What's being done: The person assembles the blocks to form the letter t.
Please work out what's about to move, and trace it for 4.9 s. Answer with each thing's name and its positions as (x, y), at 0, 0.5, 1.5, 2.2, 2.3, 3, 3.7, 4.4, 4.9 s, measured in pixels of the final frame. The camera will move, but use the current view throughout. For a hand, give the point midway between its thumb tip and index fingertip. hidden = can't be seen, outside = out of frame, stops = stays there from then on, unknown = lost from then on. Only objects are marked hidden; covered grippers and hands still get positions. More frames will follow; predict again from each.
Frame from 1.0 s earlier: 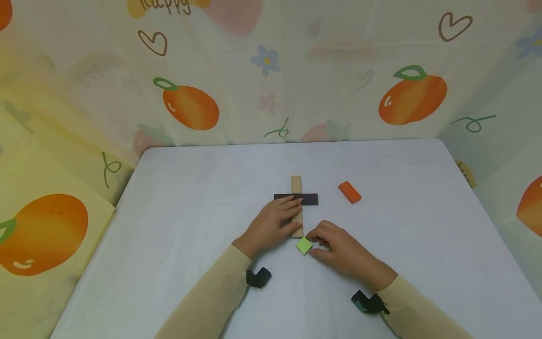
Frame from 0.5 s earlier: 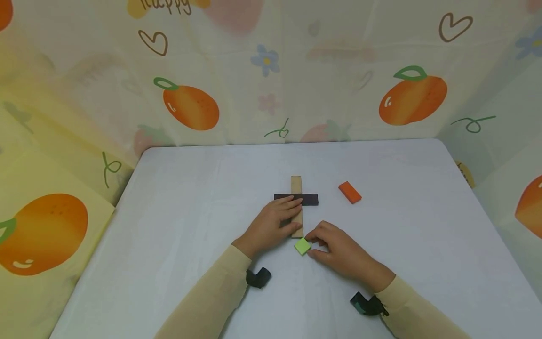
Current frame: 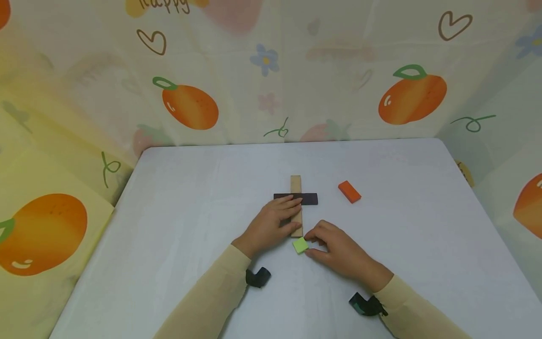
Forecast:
orange rectangular block: (350, 192) (350, 192) (350, 192) (350, 192) (350, 192) (347, 193) (348, 199) (342, 204) (330, 226)
right hand: (299, 247) (299, 246) (323, 206) (357, 174) (356, 175) (346, 191) (341, 200) (333, 204) (321, 224)

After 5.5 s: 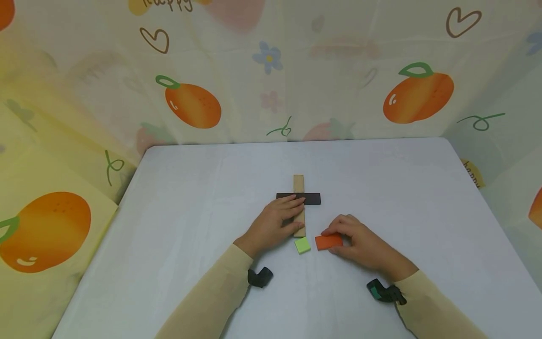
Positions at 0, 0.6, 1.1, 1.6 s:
orange rectangular block: (329, 242) (325, 253) stops
right hand: (320, 242) (314, 253) stops

